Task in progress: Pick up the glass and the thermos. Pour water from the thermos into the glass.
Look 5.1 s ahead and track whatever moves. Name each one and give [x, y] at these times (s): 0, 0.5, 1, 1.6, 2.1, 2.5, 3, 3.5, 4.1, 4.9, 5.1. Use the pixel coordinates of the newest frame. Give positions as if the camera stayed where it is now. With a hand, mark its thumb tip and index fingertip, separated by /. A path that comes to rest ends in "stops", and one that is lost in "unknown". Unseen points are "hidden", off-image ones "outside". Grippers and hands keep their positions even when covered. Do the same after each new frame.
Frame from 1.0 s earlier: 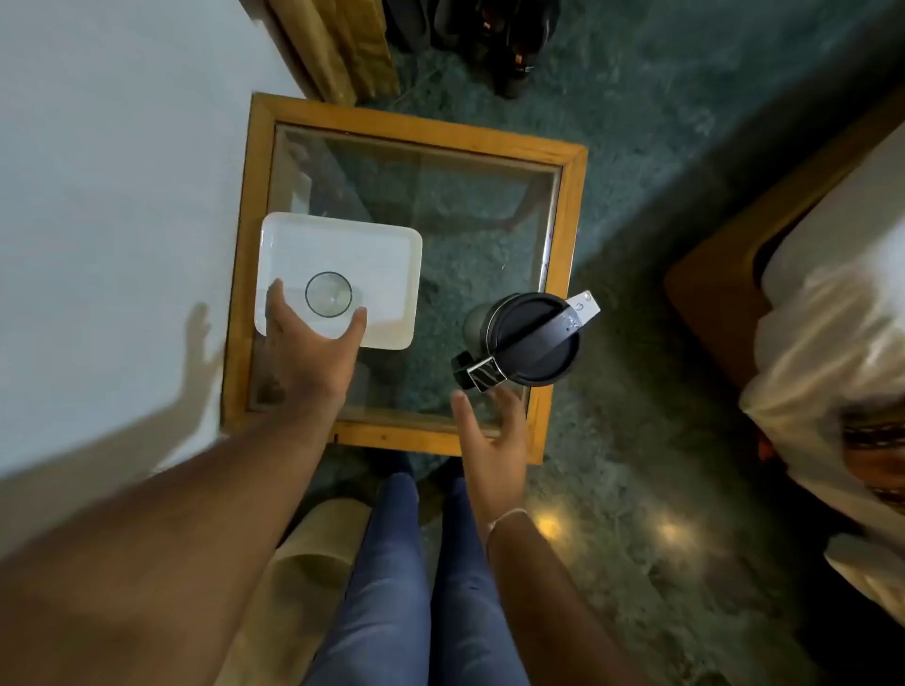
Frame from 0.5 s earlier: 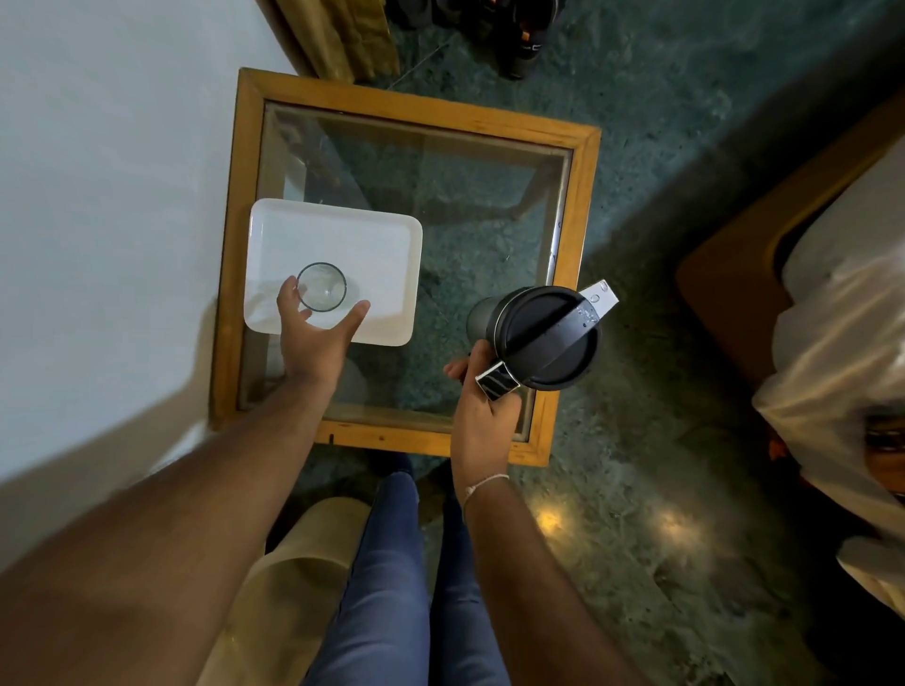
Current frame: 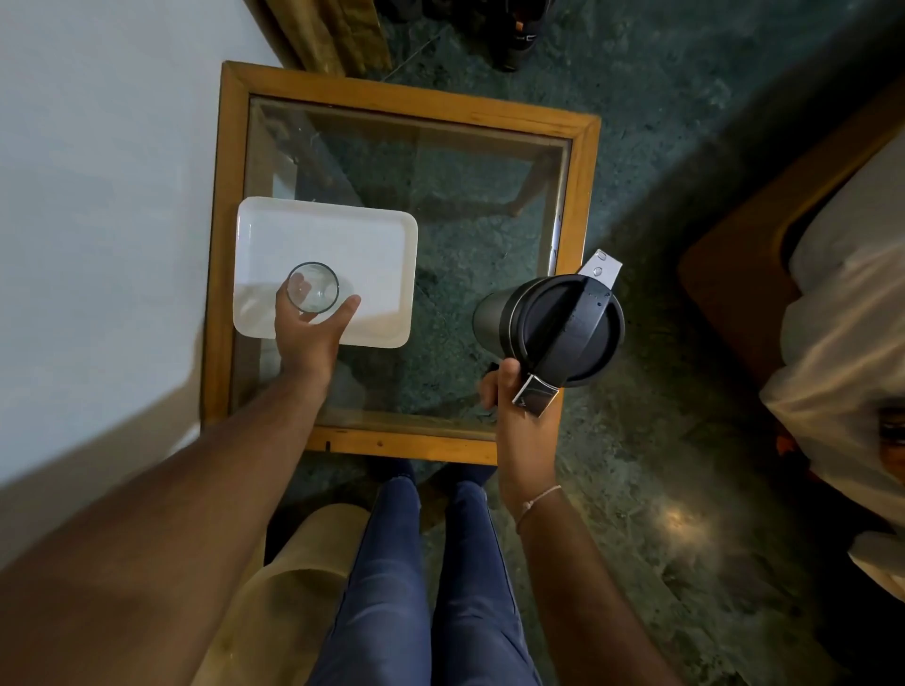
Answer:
clear drinking glass: [312, 289] [315, 287] [318, 290] [308, 257] hidden hidden hidden hidden hidden hidden hidden
steel thermos with black lid and handle: [547, 327] [550, 326] [559, 322] [570, 222] hidden hidden hidden hidden hidden hidden hidden
left hand: [355, 293]/[301, 272] [356, 289]/[309, 265] [358, 291]/[310, 266] [359, 270]/[303, 228] unknown
right hand: [511, 353]/[499, 390] [486, 355]/[484, 378] [570, 362]/[515, 402] [690, 229]/[606, 323] unknown

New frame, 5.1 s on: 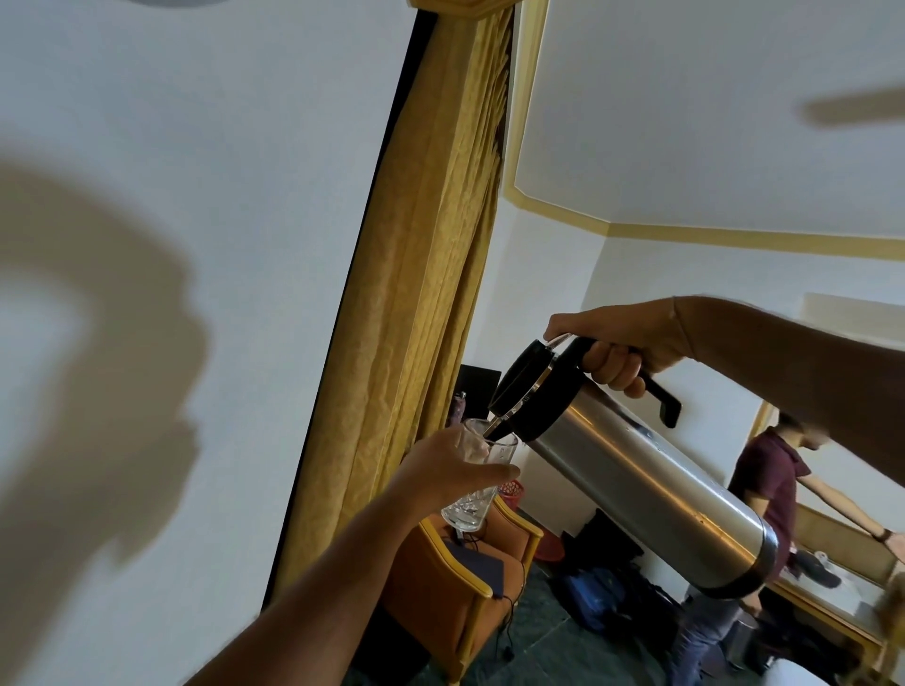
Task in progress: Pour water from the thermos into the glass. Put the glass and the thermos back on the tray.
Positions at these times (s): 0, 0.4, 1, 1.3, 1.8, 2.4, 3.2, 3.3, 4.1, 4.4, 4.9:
clear drinking glass: [478, 475] [481, 483] [492, 494] [489, 495] [491, 495] [490, 497] [374, 681] outside outside outside outside
steel thermos with black lid and handle: [635, 475] [651, 479] [659, 486] [663, 486] [660, 502] [615, 518] outside outside outside outside outside
left hand: [516, 471]/[483, 464] [519, 475]/[477, 474] [539, 497]/[499, 477] [534, 500]/[495, 484] [536, 500]/[492, 482] [534, 507]/[499, 491] outside/[377, 668] outside outside outside outside
right hand: [548, 339]/[605, 345] [562, 340]/[621, 348] [564, 343]/[628, 349] [568, 340]/[632, 349] [573, 336]/[645, 363] [634, 341]/[673, 418] [548, 667]/outside outside outside outside outside

